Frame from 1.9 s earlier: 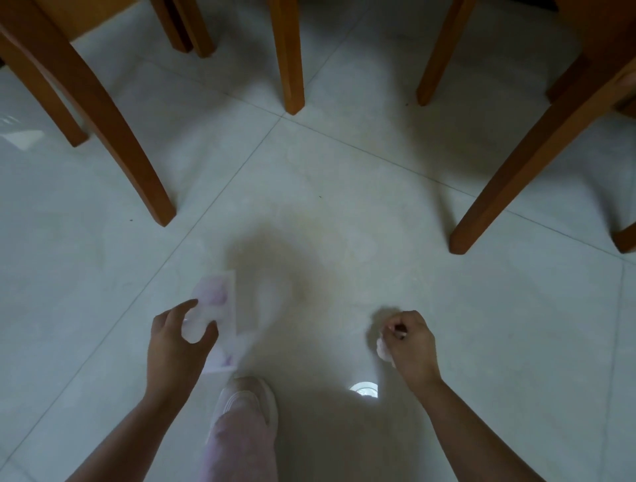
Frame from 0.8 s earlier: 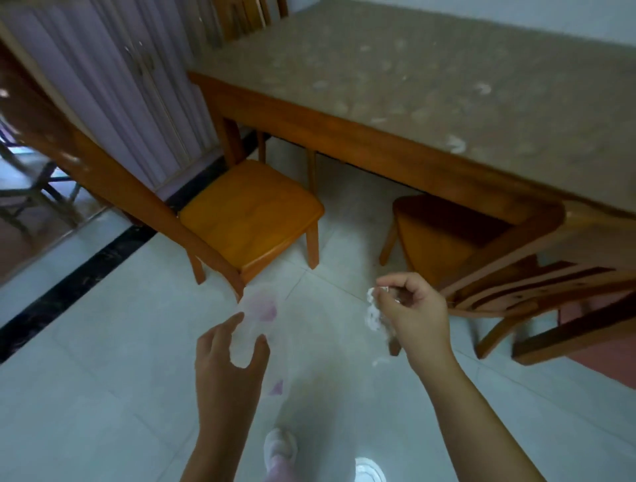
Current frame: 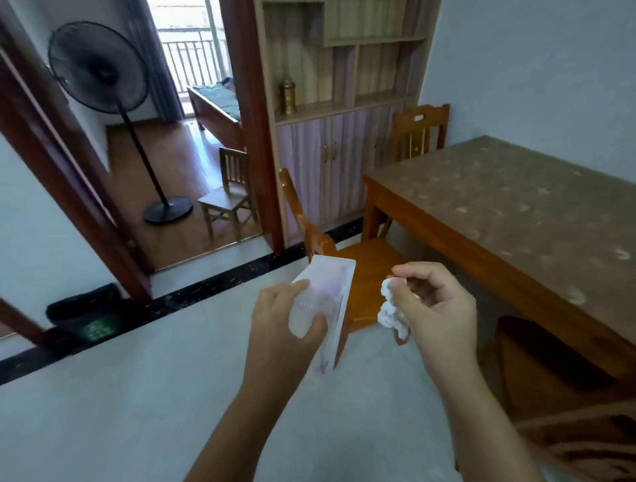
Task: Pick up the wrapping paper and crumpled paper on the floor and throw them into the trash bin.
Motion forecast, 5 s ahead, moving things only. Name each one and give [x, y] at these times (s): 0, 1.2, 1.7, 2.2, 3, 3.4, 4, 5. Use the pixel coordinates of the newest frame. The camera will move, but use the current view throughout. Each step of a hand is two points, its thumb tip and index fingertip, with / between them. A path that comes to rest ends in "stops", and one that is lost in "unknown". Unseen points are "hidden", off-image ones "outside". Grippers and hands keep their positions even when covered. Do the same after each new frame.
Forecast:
white and purple flat wrapper: [324, 308] [65, 317] [39, 306] [43, 318] [96, 333] [102, 324] stops
crumpled white paper: [392, 309] [3, 245] [1, 223] [15, 257] [69, 289] [71, 291] hidden hidden
left hand: [324, 308]/[306, 278] outside outside outside [49, 302]/[44, 311] [56, 298]/[48, 305] [37, 302]/[24, 304] outside
right hand: [388, 280]/[392, 274] [4, 239]/outside [0, 220]/outside [20, 254]/[7, 249] [74, 284]/[65, 282] [76, 286]/[69, 285] [64, 290]/[66, 287] [16, 231]/[28, 231]

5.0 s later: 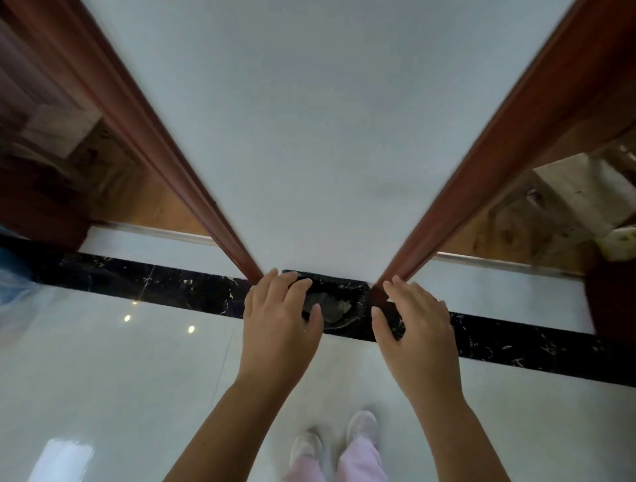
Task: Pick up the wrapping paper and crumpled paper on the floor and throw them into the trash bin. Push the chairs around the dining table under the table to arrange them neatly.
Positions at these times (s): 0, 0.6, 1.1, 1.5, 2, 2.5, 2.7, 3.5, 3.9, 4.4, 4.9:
left hand: [314, 305]/[305, 287] [469, 383]/[447, 319] unknown
right hand: [376, 306]/[383, 288] outside unknown

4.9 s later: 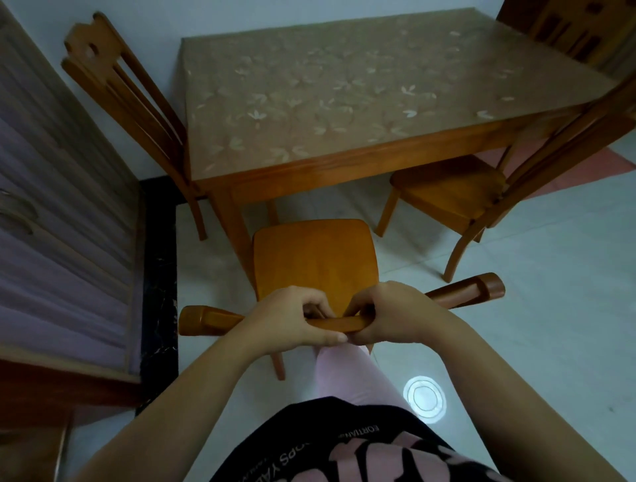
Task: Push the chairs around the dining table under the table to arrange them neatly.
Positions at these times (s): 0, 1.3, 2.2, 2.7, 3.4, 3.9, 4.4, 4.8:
wooden dining chair: [323, 296] [330, 221] [344, 209] [343, 206] [338, 210] [337, 210] [337, 209] [408, 182]
left hand: [350, 335]/[339, 324] [358, 175]/[347, 176] [379, 146]/[367, 151] [372, 152]/[365, 151] [365, 155]/[355, 156] [367, 153]/[356, 153] [366, 152]/[355, 155] [372, 136]/[359, 136]
right hand: [341, 334]/[343, 317] [351, 188]/[352, 183] [370, 161]/[374, 159] [372, 156]/[366, 158] [362, 163]/[358, 163] [363, 158]/[375, 161] [362, 159]/[376, 160] [382, 149]/[388, 147]

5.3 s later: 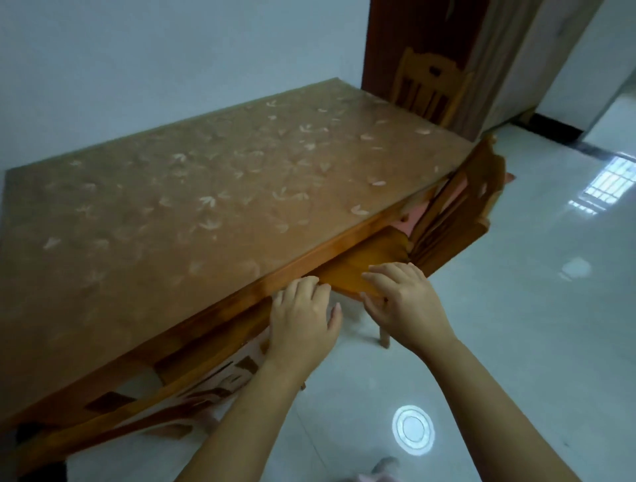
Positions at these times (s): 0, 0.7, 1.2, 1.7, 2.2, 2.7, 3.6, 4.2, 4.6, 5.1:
wooden dining chair: [422, 238] [422, 238] [422, 238] [422, 238] [404, 257] [396, 259] [359, 282] [362, 276] stops
left hand: [336, 308]/[325, 300] [469, 216]/[457, 206] [494, 177]/[482, 171] [513, 179]/[493, 177] [501, 183]/[491, 183] [493, 195]/[484, 196] [425, 236]/[418, 229] [430, 226]/[423, 223] [428, 230]/[418, 223] [425, 227]/[412, 221]
right hand: [362, 292]/[365, 279] [503, 212]/[502, 200] [504, 188]/[501, 175] [513, 178]/[499, 173] [494, 193]/[489, 190] [484, 202]/[481, 196] [419, 235]/[424, 229] [425, 231]/[436, 222] [429, 227]/[426, 223] [434, 224]/[430, 219]

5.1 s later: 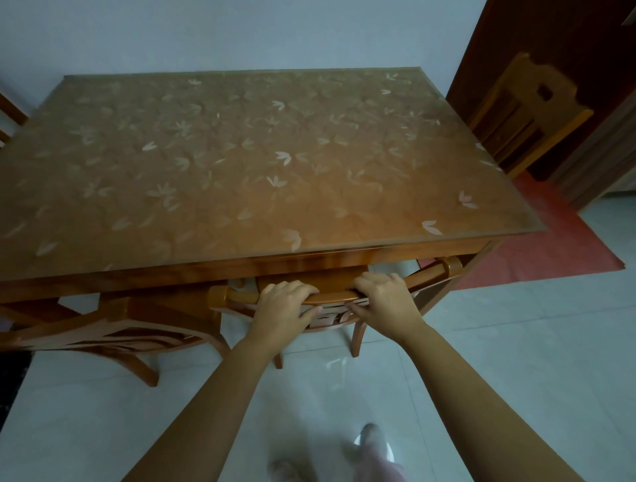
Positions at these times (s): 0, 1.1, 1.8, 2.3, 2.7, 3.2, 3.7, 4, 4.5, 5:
wooden dining chair: [326, 303] [295, 297] stops
wooden dining chair: [10, 115] [10, 115] [10, 115] [10, 115] [10, 115] [10, 115] [10, 115] [38, 160] [44, 164] [46, 164]
left hand: [323, 301]/[320, 284] [33, 445]/[5, 431] outside outside outside outside outside outside outside outside
right hand: [346, 301]/[348, 292] [83, 390]/[71, 372] outside outside outside outside outside outside outside outside

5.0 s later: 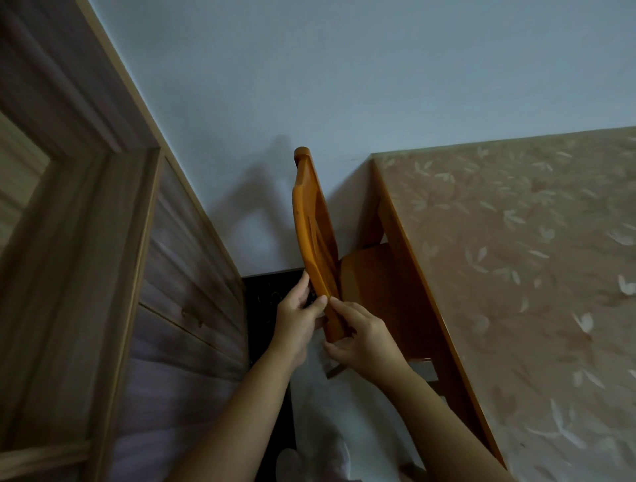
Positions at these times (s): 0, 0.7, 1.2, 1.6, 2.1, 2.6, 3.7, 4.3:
left hand: [324, 294]/[310, 267] [322, 307]/[308, 277] [385, 358]/[387, 328] outside/[526, 446] outside unknown
right hand: [323, 339]/[329, 291] [346, 324]/[351, 292] [425, 365]/[430, 338] outside outside unknown

